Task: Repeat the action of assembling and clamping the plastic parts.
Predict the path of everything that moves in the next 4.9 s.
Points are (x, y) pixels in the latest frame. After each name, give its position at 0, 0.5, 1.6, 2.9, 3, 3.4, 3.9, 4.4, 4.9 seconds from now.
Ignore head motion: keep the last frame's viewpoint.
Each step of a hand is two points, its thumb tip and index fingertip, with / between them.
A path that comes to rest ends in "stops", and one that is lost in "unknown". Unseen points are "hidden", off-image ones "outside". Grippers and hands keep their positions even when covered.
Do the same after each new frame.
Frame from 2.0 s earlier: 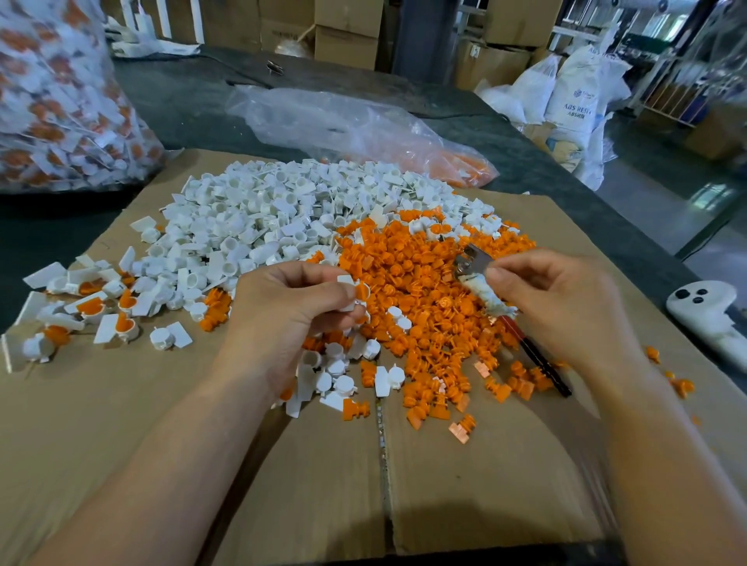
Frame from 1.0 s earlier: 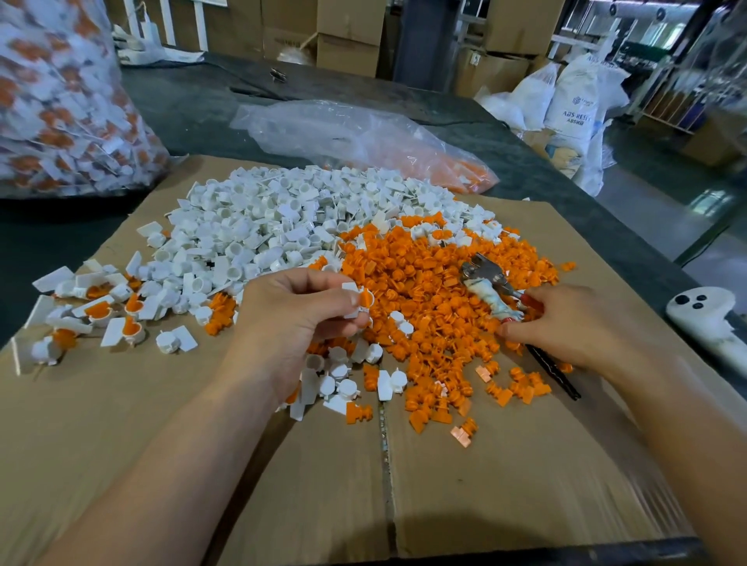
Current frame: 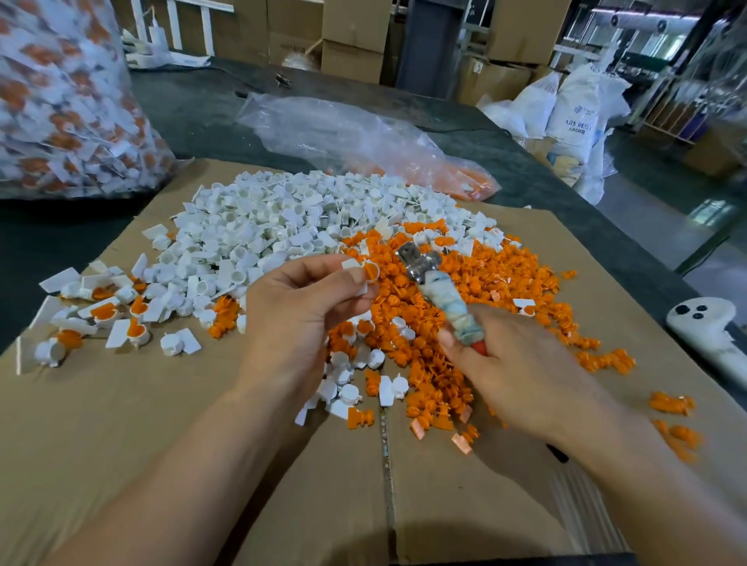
pliers with taped red and black handles: (465, 324) (442, 326) (433, 333) (419, 337) (419, 339) (473, 301) (495, 304) (494, 299) (520, 303)
white plastic part with orange insert: (362, 268) (362, 262) (360, 269) (352, 271) (351, 272) (344, 270) (346, 272) (364, 299) (366, 299)
left hand: (367, 275)/(360, 264) (368, 266)/(359, 258) (367, 275)/(362, 266) (362, 274)/(353, 268) (361, 275)/(350, 270) (350, 273)/(342, 267) (349, 274)/(343, 266) (362, 286)/(369, 280) (360, 286)/(364, 284)
right hand: (428, 324)/(464, 349) (407, 330)/(428, 334) (401, 339)/(431, 343) (404, 342)/(419, 338) (397, 345)/(416, 341) (442, 309)/(473, 300) (462, 311)/(500, 291) (473, 298)/(498, 280) (393, 318)/(388, 286)

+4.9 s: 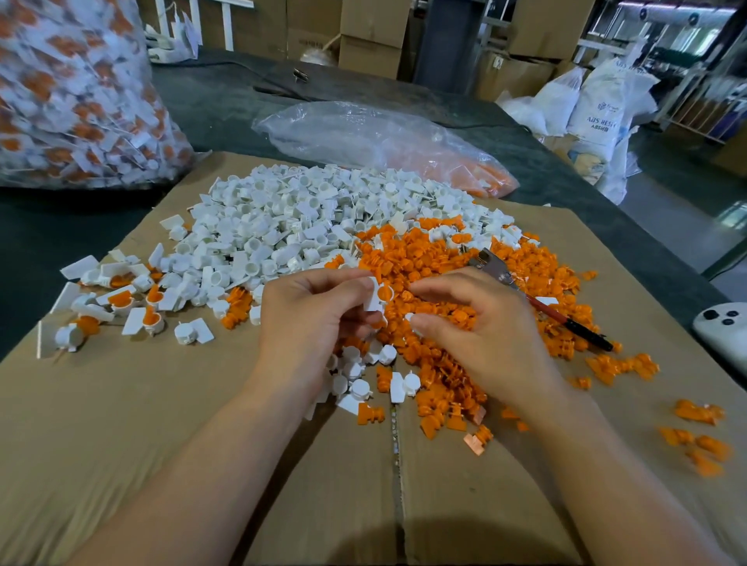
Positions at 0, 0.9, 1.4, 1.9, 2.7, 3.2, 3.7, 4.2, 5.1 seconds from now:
white plastic part with orange insert: (378, 293) (304, 247) hidden hidden hidden hidden hidden hidden hidden
white plastic housing: hidden hidden hidden hidden (288, 261) (355, 286) (359, 296) (379, 297) (391, 300)
orange plastic insert: hidden hidden hidden hidden hidden hidden (411, 331) (418, 283) (408, 302)
left hand: (373, 280)/(377, 278) (291, 249)/(289, 245) unknown
right hand: (406, 314)/(401, 280) (393, 304)/(403, 254) (440, 287)/(445, 267) (448, 289)/(452, 272) (436, 307)/(437, 303) (398, 344)/(400, 319) (411, 318)/(404, 318) (412, 290)/(410, 268) (406, 306)/(407, 261)

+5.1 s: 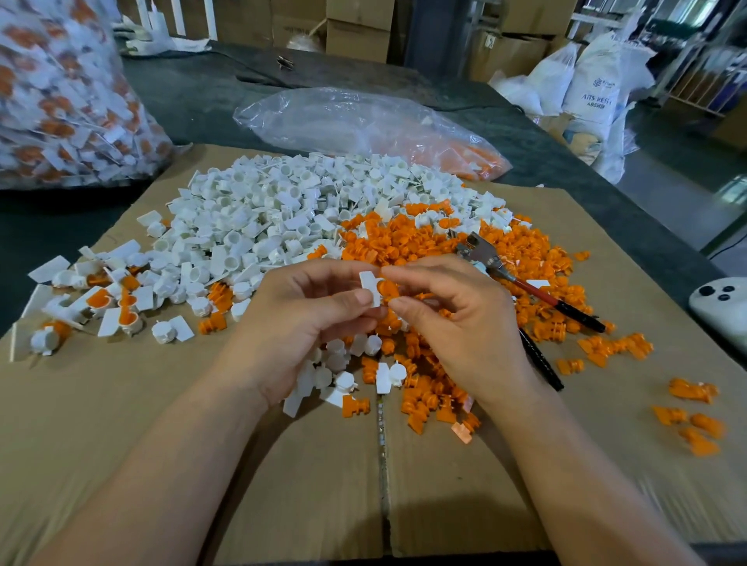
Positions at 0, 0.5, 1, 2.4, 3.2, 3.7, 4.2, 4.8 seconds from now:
orange plastic insert: (389, 291) (385, 292) (383, 294) (377, 300) (372, 293) (377, 296) (379, 297) (381, 301)
left hand: (372, 303)/(384, 275) (371, 304)/(391, 280) (370, 306)/(391, 279) (373, 309)/(368, 296) (371, 299)/(359, 291) (374, 303)/(363, 294) (376, 303)/(367, 294) (379, 305)/(370, 295)
right hand: (388, 294)/(386, 248) (384, 296)/(386, 251) (386, 297)/(379, 260) (373, 309)/(376, 262) (376, 308)/(374, 271) (378, 307)/(376, 275) (382, 306)/(378, 276) (379, 306)/(381, 279)

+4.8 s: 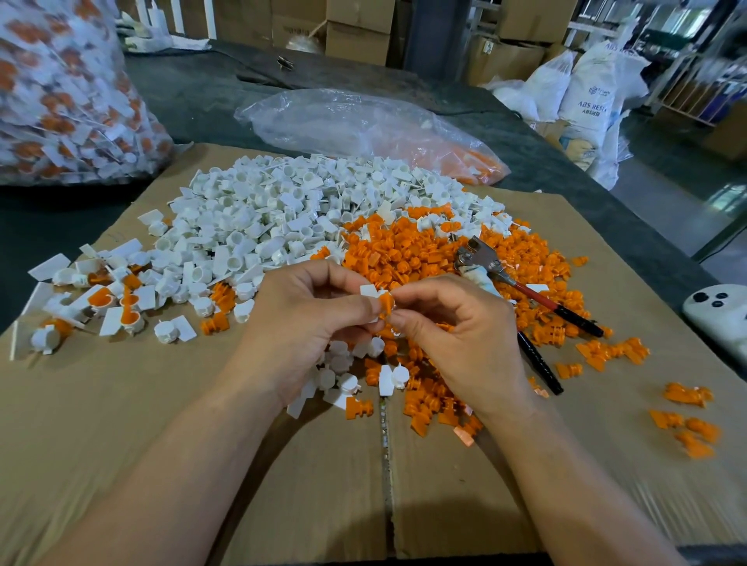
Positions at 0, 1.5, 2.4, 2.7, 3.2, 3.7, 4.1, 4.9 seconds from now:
pliers with taped red and black handles: (505, 289) (501, 295) (561, 266) (533, 284) (441, 318) (433, 324) (431, 327) (427, 332)
white plastic housing: (371, 294) (365, 293) (359, 284) (351, 267) (335, 254) (333, 253) (334, 256) (334, 264)
orange plastic insert: (386, 303) (379, 301) (375, 290) (367, 272) (355, 255) (349, 255) (350, 258) (349, 267)
left hand: (384, 308)/(376, 297) (375, 309)/(367, 299) (376, 301)/(361, 289) (368, 286)/(354, 276) (352, 264)/(344, 259) (351, 266)/(344, 257) (348, 270)/(339, 260) (347, 277)/(335, 267)
right hand: (384, 309)/(387, 282) (492, 336)/(522, 279) (552, 297)/(556, 298) (493, 297)/(536, 337) (417, 322)/(425, 254) (411, 327)/(417, 260) (410, 335)/(409, 301) (398, 342)/(424, 336)

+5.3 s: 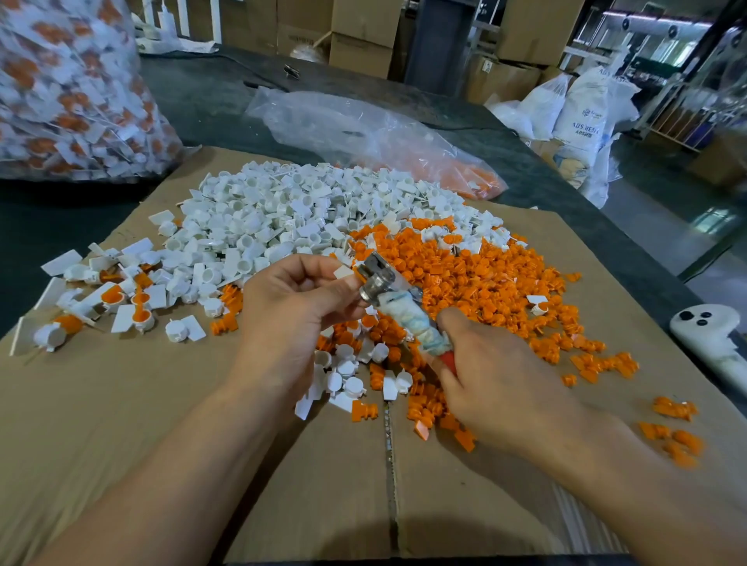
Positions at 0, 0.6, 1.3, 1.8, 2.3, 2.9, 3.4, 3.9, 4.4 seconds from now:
pliers with taped red and black handles: (430, 337) (454, 316) (529, 309) (530, 312) (526, 308) (530, 309) (531, 309) (537, 315) (537, 315)
white plastic housing: (344, 273) (342, 268) (280, 236) (118, 242) hidden hidden hidden hidden hidden
orange plastic insert: (358, 277) (356, 269) (293, 228) (98, 242) hidden hidden hidden hidden hidden
white plastic housing: hidden hidden hidden hidden hidden hidden (291, 278) (309, 264) (345, 270)
left hand: (359, 285)/(345, 275) (356, 278)/(343, 271) (299, 236)/(295, 245) (147, 237)/(160, 230) (182, 235)/(183, 231) (281, 287)/(287, 272) (288, 274)/(293, 252) (310, 263)/(316, 255) (348, 288)/(360, 257)
right hand: (409, 347)/(429, 341) (428, 329)/(455, 317) (500, 316)/(538, 313) (498, 315)/(540, 309) (502, 313)/(541, 298) (530, 292)/(558, 277) (532, 291)/(556, 276) (476, 276)/(479, 260) (432, 290)/(427, 279)

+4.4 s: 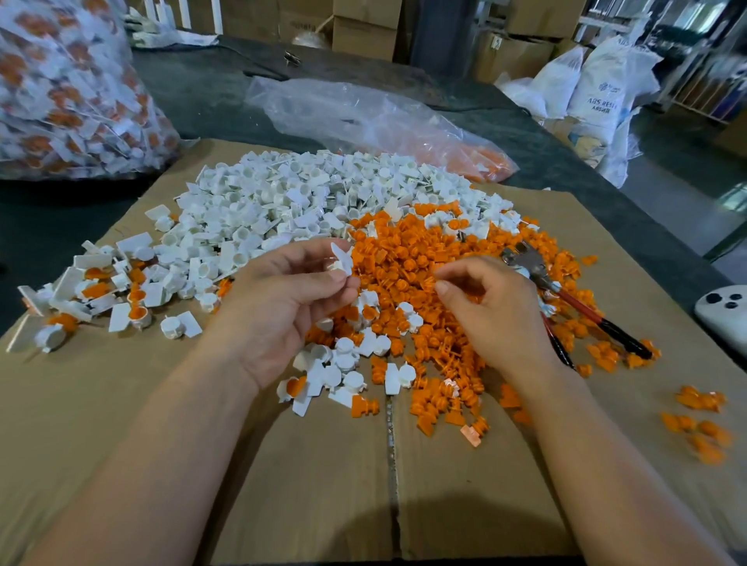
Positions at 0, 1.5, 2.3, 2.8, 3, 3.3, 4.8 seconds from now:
white plastic housing: (341, 260) (371, 290) (379, 285) (381, 285) (382, 288) (387, 290) (385, 294)
orange plastic insert: hidden (402, 280) (398, 287) (400, 286) (400, 288) (404, 288) (400, 296)
left hand: (345, 279)/(356, 246) (382, 305)/(385, 273) (388, 313)/(393, 260) (394, 315)/(395, 265) (395, 317)/(398, 271) (400, 320)/(401, 275) (394, 314)/(403, 281)
right hand: (435, 278)/(430, 267) (395, 286)/(395, 248) (394, 293)/(391, 251) (393, 294)/(398, 252) (396, 294)/(403, 247) (397, 291)/(406, 249) (396, 303)/(405, 253)

